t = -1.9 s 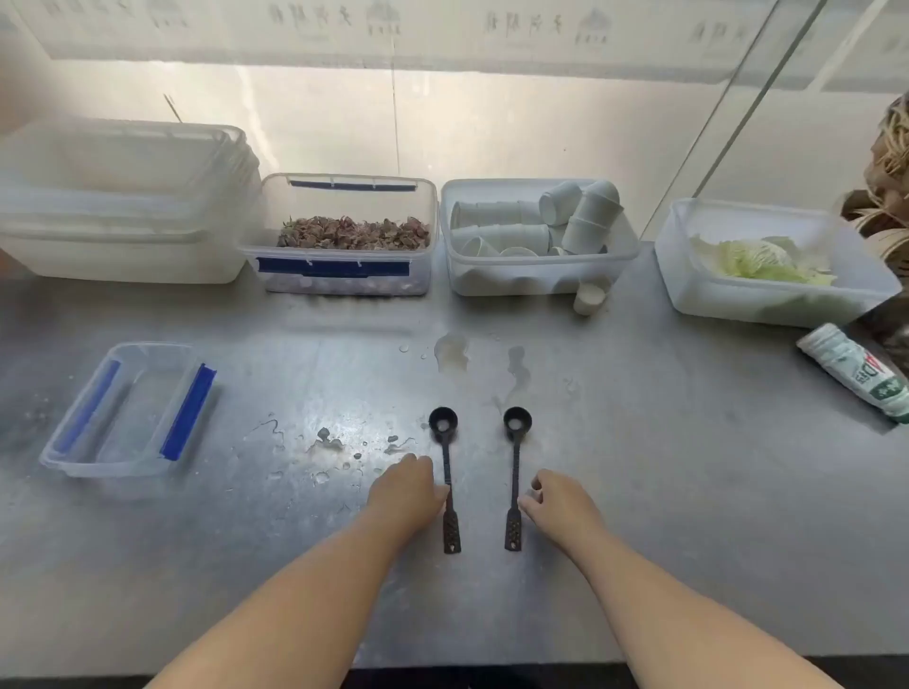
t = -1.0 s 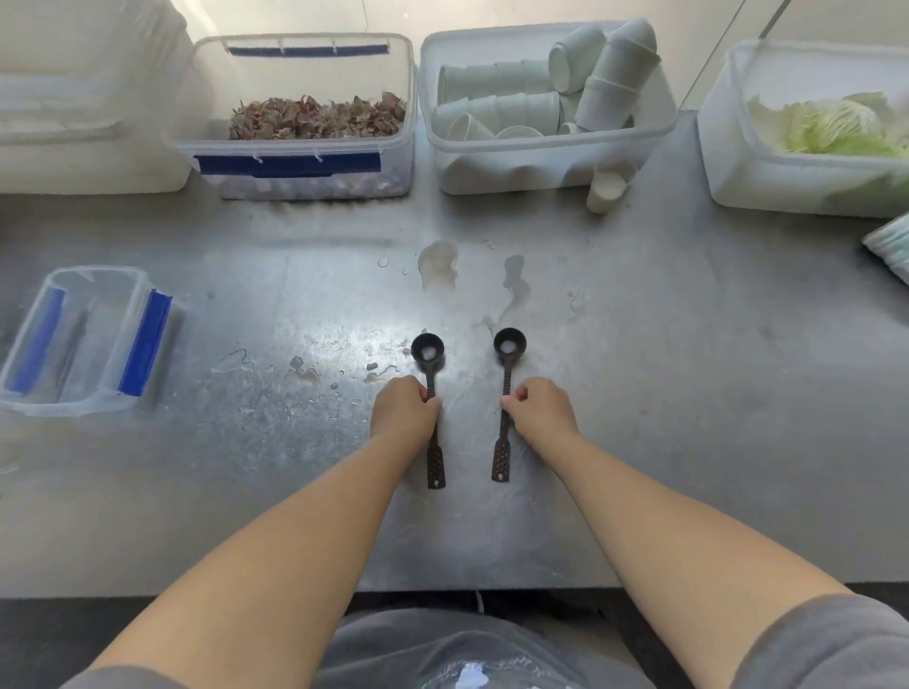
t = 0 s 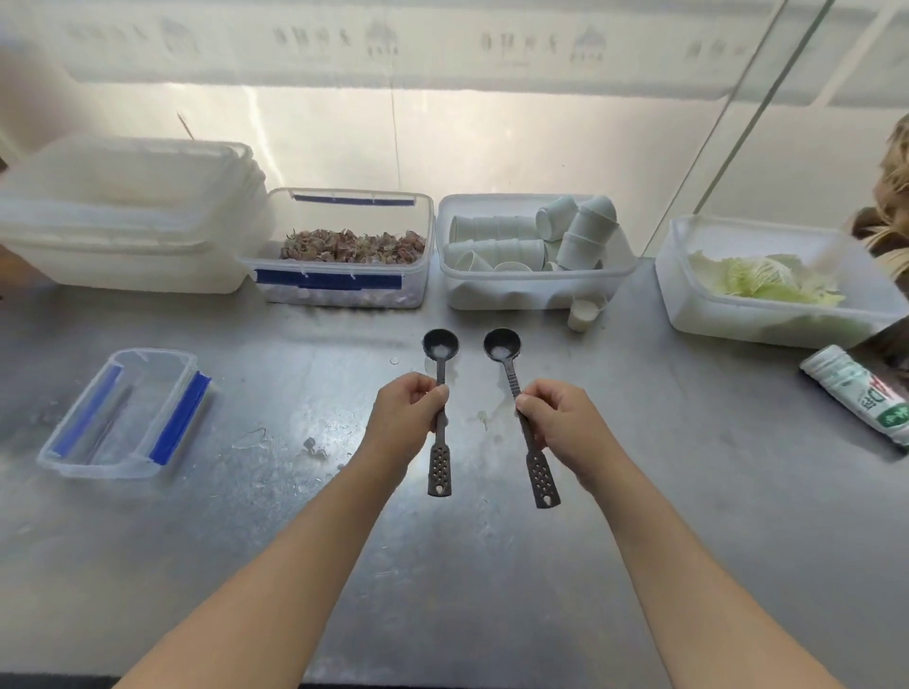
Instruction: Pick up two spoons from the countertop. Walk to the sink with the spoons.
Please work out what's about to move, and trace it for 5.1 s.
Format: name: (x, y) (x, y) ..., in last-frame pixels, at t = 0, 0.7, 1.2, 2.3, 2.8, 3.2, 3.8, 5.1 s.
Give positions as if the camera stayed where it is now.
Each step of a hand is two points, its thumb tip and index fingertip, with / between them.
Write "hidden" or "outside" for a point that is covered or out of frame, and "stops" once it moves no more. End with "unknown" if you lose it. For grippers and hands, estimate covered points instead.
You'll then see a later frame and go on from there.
dark brown long-handled measuring spoon: (440, 412) (380, 369) (193, 467) hidden hidden hidden hidden hidden
dark brown long-handled measuring spoon: (523, 418) (547, 363) (357, 397) hidden hidden hidden hidden hidden
left hand: (441, 391)/(442, 402) (386, 332)/(391, 348) (181, 425)/(196, 436) unknown
right hand: (520, 403)/(519, 418) (542, 329)/(548, 361) (345, 367)/(350, 401) unknown

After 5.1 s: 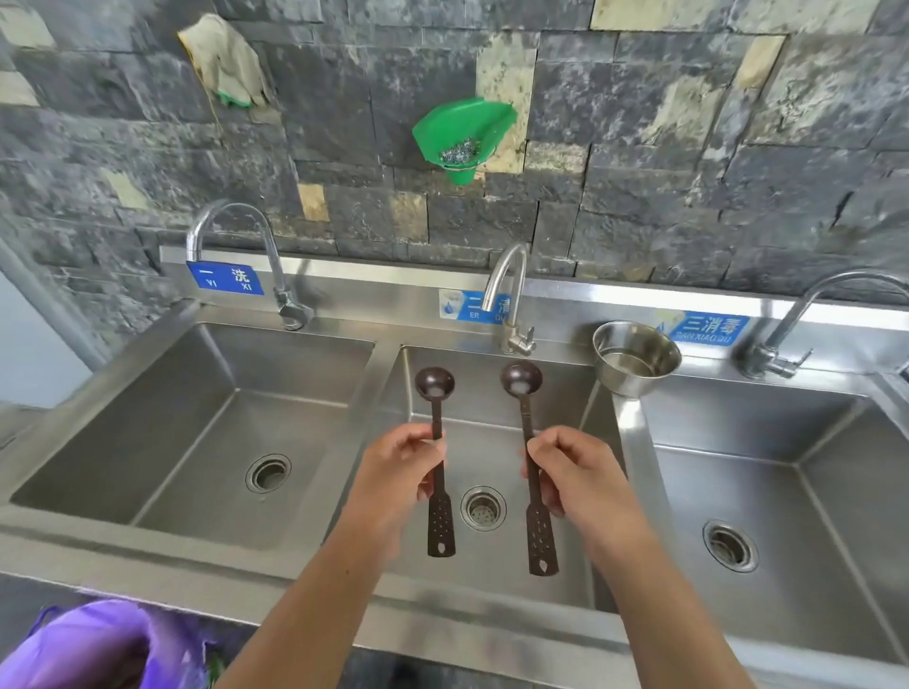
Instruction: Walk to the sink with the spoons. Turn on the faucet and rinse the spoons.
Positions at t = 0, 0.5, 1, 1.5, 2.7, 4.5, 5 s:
dark brown long-handled measuring spoon: (438, 462) (412, 381) (423, 407) (433, 434) (438, 449) stops
dark brown long-handled measuring spoon: (531, 466) (463, 385) (463, 415) (461, 439) (460, 451) stops
left hand: (441, 448)/(450, 440) (415, 378)/(419, 368) (427, 406)/(428, 399) (434, 434)/(438, 426) (439, 446)/(439, 445) unknown
right hand: (532, 444)/(525, 466) (468, 380)/(460, 387) (468, 420)/(461, 418) (466, 440)/(460, 440) (464, 449)/(462, 454) (519, 338)/(532, 330) (519, 342)/(516, 341)

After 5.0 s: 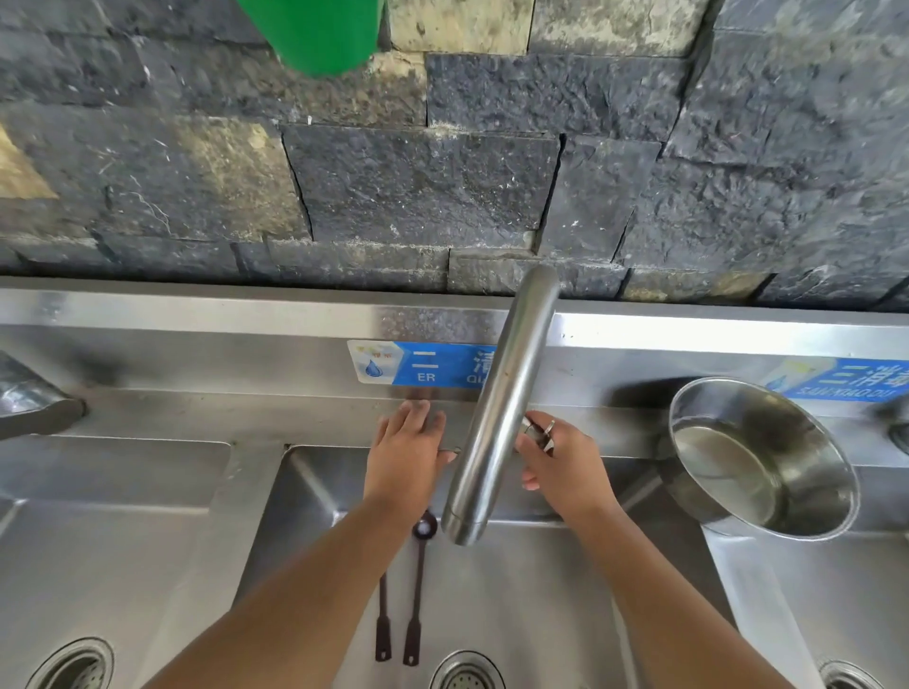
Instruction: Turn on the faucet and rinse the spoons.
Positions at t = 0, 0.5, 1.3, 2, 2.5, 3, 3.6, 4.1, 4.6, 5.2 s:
dark brown long-handled measuring spoon: (419, 587) (419, 587) (419, 587) (419, 587) (419, 587) (417, 593) (417, 642) outside outside outside
right hand: (519, 437)/(513, 429) (521, 434)/(520, 413) (523, 433)/(526, 413) (482, 529)/(524, 492) (424, 559)/(430, 560) (423, 566)/(421, 585) (429, 600)/(427, 626) (431, 684)/outside outside outside

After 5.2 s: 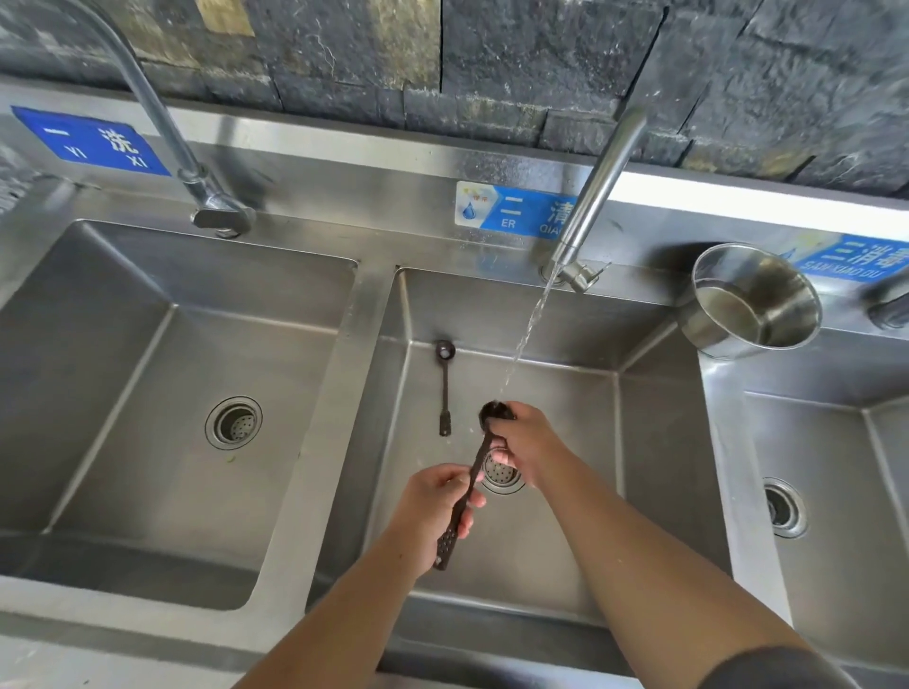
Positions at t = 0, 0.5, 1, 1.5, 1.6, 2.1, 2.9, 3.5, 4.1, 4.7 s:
dark brown long-handled measuring spoon: (470, 484) (474, 442) (470, 438) (474, 440) (470, 439) (474, 442) (480, 453) (499, 426) (521, 362) (519, 358)
left hand: (465, 481)/(482, 483) (469, 439)/(487, 439) (469, 432)/(490, 432) (471, 436)/(493, 436) (468, 436)/(489, 436) (472, 439)/(493, 439) (479, 449)/(503, 449) (494, 422)/(515, 421) (526, 325)/(548, 333) (520, 332)/(539, 345)
right hand: (486, 428)/(482, 419) (501, 396)/(487, 377) (505, 387)/(491, 375) (511, 383)/(492, 369) (485, 385)/(483, 363) (492, 391)/(485, 365) (519, 377)/(498, 380) (522, 331)/(503, 338) (544, 273)/(511, 277) (540, 265)/(508, 271)

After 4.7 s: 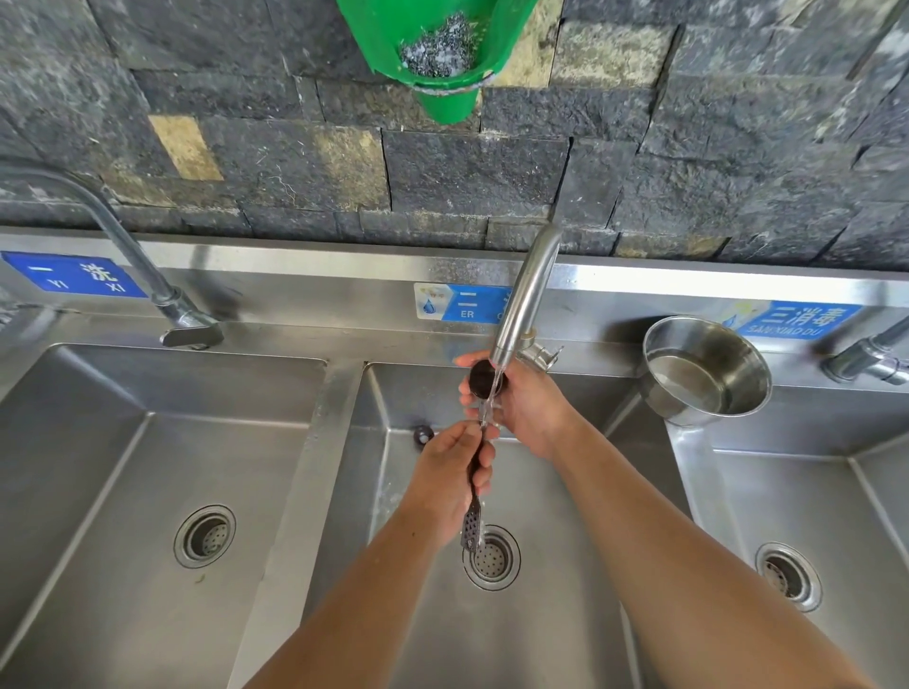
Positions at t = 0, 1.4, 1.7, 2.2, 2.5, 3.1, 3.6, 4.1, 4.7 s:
dark brown long-handled measuring spoon: (477, 455) (478, 444) (475, 483) (497, 544) (521, 548) (562, 513) (567, 498) (571, 487) (569, 486)
left hand: (477, 427)/(496, 438) (476, 418)/(503, 431) (479, 459)/(501, 469) (512, 529)/(516, 538) (525, 548)/(539, 545) (560, 553)/(562, 555) (563, 528)/(564, 536) (568, 514)/(563, 523) (569, 516)/(563, 523)
right hand: (488, 361)/(460, 368) (466, 344)/(471, 349) (480, 387)/(469, 390) (527, 464)/(498, 468) (530, 513)/(521, 523) (561, 486)/(564, 492) (566, 482)/(566, 484) (573, 471)/(571, 475) (573, 470)/(578, 469)

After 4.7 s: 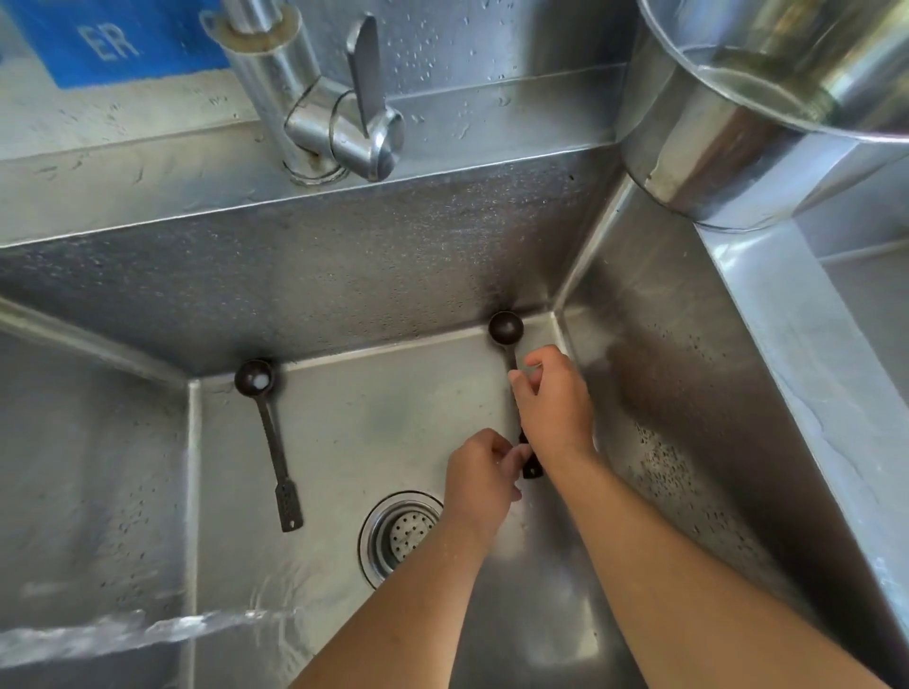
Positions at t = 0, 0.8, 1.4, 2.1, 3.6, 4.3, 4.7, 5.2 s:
dark brown long-handled measuring spoon: (274, 445) (274, 445) (280, 442) (294, 500) outside outside outside outside
left hand: (522, 446)/(515, 460) (306, 506)/(315, 517) (259, 481)/(259, 465) (294, 494)/(303, 501) outside outside outside outside
right hand: (517, 369)/(525, 366) (297, 446)/(296, 442) (273, 423)/(284, 437) (288, 469)/(292, 489) (269, 604)/(272, 593) (303, 560)/(304, 574) (299, 556)/(284, 565) (273, 564)/(249, 564)

